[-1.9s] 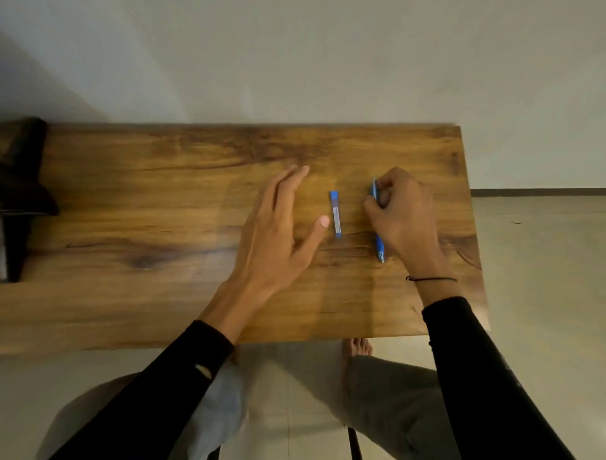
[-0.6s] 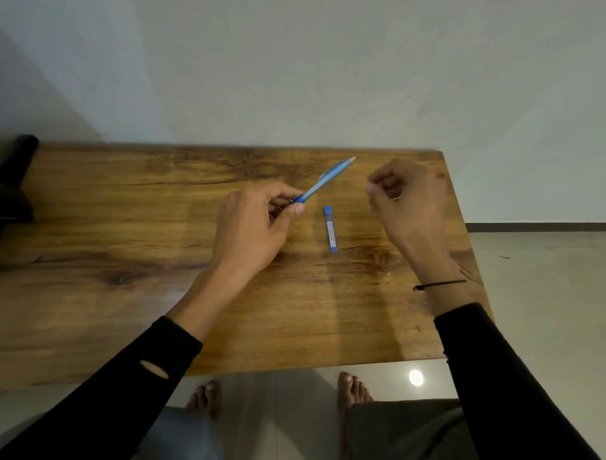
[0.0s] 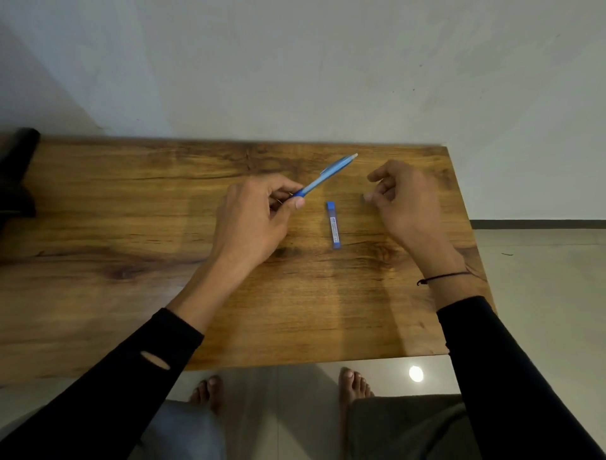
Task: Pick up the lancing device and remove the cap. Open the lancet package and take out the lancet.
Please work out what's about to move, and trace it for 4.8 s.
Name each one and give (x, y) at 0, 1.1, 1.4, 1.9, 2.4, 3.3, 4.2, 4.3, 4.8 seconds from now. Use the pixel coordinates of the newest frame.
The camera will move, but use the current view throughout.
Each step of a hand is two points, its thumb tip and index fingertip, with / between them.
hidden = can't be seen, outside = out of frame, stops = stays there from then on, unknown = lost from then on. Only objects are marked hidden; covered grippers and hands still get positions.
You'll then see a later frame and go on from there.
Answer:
blue mechanical pencil (lancing device): (312, 186) (306, 195) (293, 204) (295, 203) (318, 193) stops
clear purple lead refill case: (333, 227) (333, 227) (333, 227) (335, 219) (322, 212) (364, 179) (325, 194) (327, 195) (339, 192)
small blue refill case cap: (330, 205) (330, 205) (330, 205) (333, 205) (305, 197) (324, 228) stops
tiny white pencil eraser: (355, 156) (372, 220) (376, 218) hidden hidden hidden hidden hidden (374, 221)
left hand: (302, 198)/(304, 185) (297, 200)/(298, 190) (283, 200)/(283, 192) (293, 201)/(286, 186) (303, 186)/(305, 194) (311, 176)/(324, 194) (227, 166)/(331, 162) (232, 167)/(337, 163) (244, 166)/(352, 166)
right hand: (371, 193)/(370, 180) (372, 213)/(381, 224) (376, 205)/(387, 215) (333, 211)/(348, 217) (318, 210)/(330, 208) (359, 171)/(371, 173) (356, 179)/(329, 189) (354, 177)/(330, 189) (381, 170)/(344, 181)

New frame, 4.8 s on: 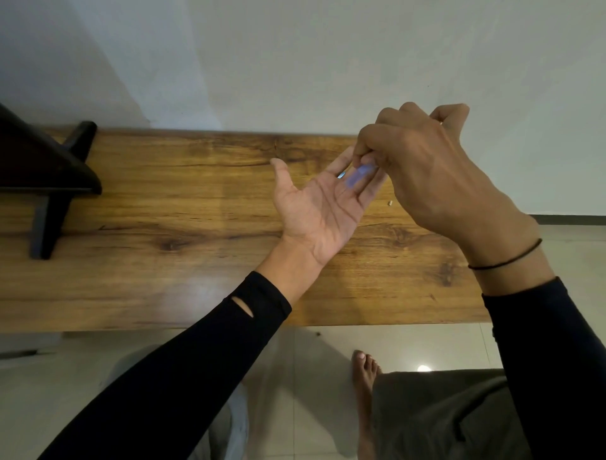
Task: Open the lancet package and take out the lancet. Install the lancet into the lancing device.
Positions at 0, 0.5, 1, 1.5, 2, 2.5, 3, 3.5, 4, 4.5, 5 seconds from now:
blue mechanical pencil (lancing device): (341, 175) (341, 175) (341, 175) (341, 175) (341, 175) (335, 178) (331, 180) (327, 181) (371, 164) (380, 147) (374, 153)
clear purple lead refill case: (363, 172) (386, 148) (393, 168) (376, 224) stops
thin pencil lead (lancet): hidden (337, 205) (309, 187) (309, 189) (315, 193) (332, 196) (358, 176) (388, 152) (398, 120) (410, 77) (410, 81)
left hand: (280, 150)/(373, 151) (272, 144)/(365, 144) (240, 133)/(334, 121) (240, 130)/(332, 121) (250, 131)/(342, 127) (272, 137)/(360, 144) (279, 139)/(366, 149) (332, 189)/(321, 168) (368, 164)/(373, 168) (379, 146)/(386, 147) (369, 153)/(374, 154)
right hand: (399, 153)/(367, 163) (399, 132)/(382, 145) (402, 174)/(401, 163) (382, 230)/(379, 223) (381, 216)/(379, 212) (341, 189)/(339, 185) (346, 186)/(347, 196) (400, 134)/(401, 134) (446, 86)/(443, 93) (433, 50)/(431, 55) (428, 57)/(426, 61)

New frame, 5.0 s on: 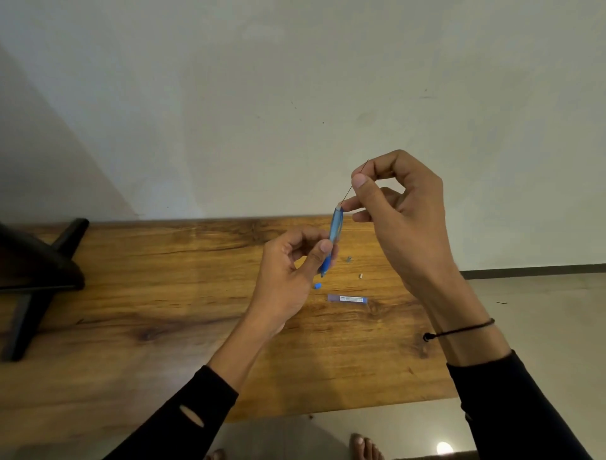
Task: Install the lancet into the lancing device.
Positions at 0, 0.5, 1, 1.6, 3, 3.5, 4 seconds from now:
tiny white pencil eraser: (361, 276) (361, 276) (361, 276) hidden hidden hidden (341, 212)
right hand: (359, 174)/(358, 176) (346, 189)/(348, 191) (372, 190)/(365, 185) (362, 272)/(360, 267) (351, 210)/(345, 199) (346, 214)/(351, 198) (338, 223)/(345, 197)

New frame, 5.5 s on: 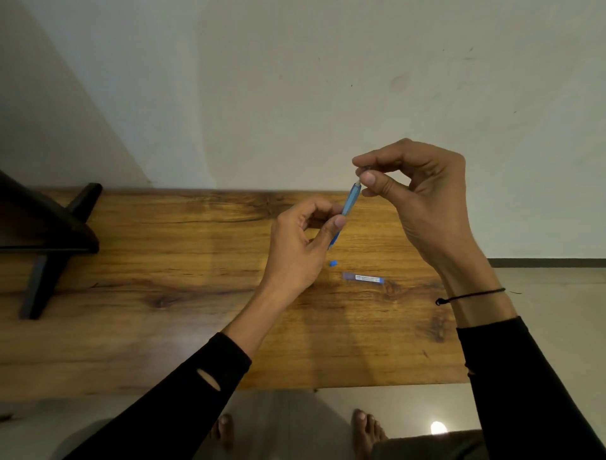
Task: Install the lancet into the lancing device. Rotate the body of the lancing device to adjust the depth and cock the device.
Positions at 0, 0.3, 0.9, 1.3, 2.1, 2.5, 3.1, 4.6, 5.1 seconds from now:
blue mechanical pencil (lancing device): (345, 212) (343, 213) (343, 208) (405, 146) outside outside outside (605, 70) (600, 74)
translucent pencil end cap: (360, 175) (357, 180) (355, 172) (430, 75) hidden hidden outside outside outside
left hand: (342, 217)/(343, 214) (340, 217)/(341, 216) (336, 210)/(341, 211) (323, 174)/(338, 180) (311, 133)/(330, 149) (316, 133)/(335, 152) (309, 126)/(337, 152) (318, 134)/(342, 156) (324, 136)/(343, 156)
right hand: (363, 175)/(361, 160) (359, 184)/(356, 171) (352, 185)/(349, 168) (417, 103)/(394, 115) outside outside outside outside outside

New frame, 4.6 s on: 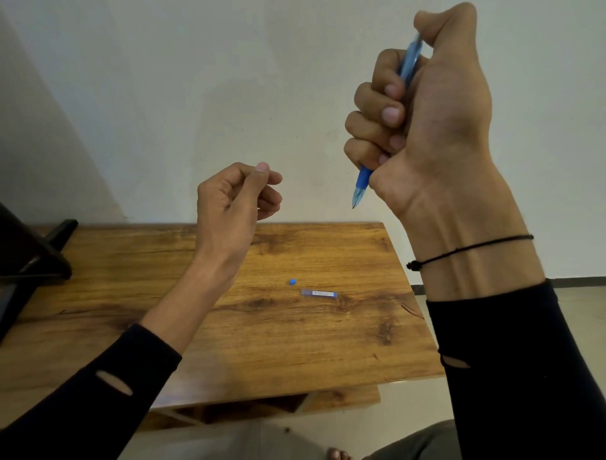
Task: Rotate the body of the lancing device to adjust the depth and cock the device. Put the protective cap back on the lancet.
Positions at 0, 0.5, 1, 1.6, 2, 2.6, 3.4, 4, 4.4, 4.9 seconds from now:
blue mechanical pencil (lancing device): (387, 121) (387, 124) (386, 122) (384, 122) (339, 166) (306, 221) (339, 276) (328, 285) stops
clear purple lead refill case: (320, 293) (320, 293) (320, 293) (320, 293) (320, 293) (320, 293) (320, 293) (307, 277) (293, 246) (281, 239)
small blue refill case cap: (292, 282) (292, 282) (292, 282) (292, 282) (292, 282) (292, 282) (292, 282) (292, 282) (292, 282) (297, 258)
translucent pencil end cap: (419, 37) (418, 39) (418, 36) (414, 38) (355, 100) (311, 176) (336, 253) (334, 252) stops
left hand: (258, 166)/(277, 182) (263, 168)/(278, 182) (263, 170)/(278, 184) (268, 176)/(279, 185) (302, 191)/(313, 197) (321, 236)/(321, 241) (302, 245)/(305, 244) (287, 233)/(289, 234) (285, 240)/(292, 243) (279, 232)/(281, 237)
right hand: (413, 28)/(410, 93) (413, 30)/(409, 94) (415, 28)/(407, 94) (415, 34)/(394, 95) (356, 107)/(334, 130) (307, 205)/(321, 203) (331, 270)/(344, 254) (303, 277)/(315, 276) (288, 253)/(298, 248) (297, 284)/(286, 276)

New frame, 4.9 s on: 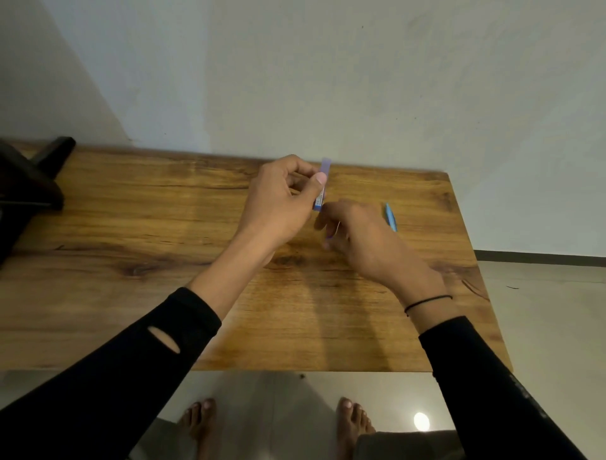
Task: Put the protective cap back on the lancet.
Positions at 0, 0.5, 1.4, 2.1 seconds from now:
clear purple lead refill case: (322, 184) (330, 193) (343, 213) (349, 231)
small blue refill case cap: (341, 211) (353, 178) (352, 206) (348, 208)
left hand: (320, 175)/(321, 181) (330, 187)/(328, 189) (338, 210)/(337, 212) (337, 214)/(334, 217)
right hand: (335, 242)/(322, 232) (356, 184)/(360, 174) (358, 205)/(364, 195) (341, 262)/(338, 194)

